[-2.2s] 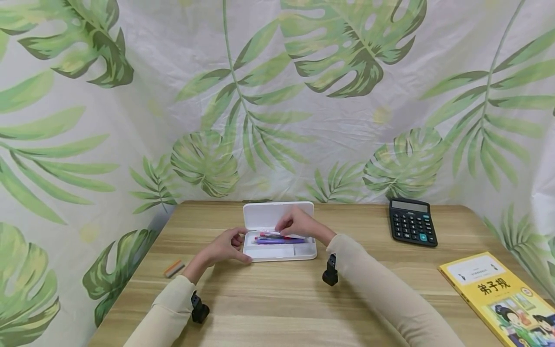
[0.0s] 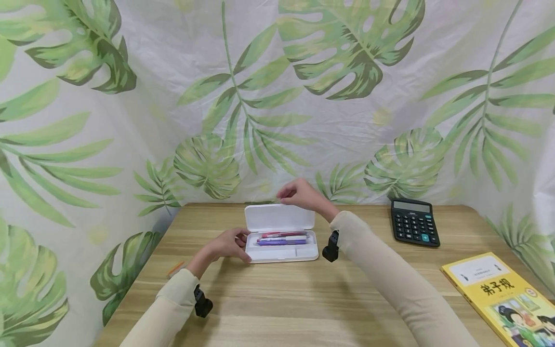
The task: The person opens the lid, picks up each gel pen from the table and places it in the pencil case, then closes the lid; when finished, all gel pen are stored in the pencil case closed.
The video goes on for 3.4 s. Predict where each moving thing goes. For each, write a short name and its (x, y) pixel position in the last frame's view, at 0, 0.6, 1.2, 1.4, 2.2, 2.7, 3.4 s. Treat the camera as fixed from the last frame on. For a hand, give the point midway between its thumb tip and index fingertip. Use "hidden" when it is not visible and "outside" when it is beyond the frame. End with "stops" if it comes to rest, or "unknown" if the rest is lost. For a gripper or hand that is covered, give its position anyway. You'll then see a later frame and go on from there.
right hand: (270, 199) (271, 203) (268, 218) (268, 225) (271, 250) stops

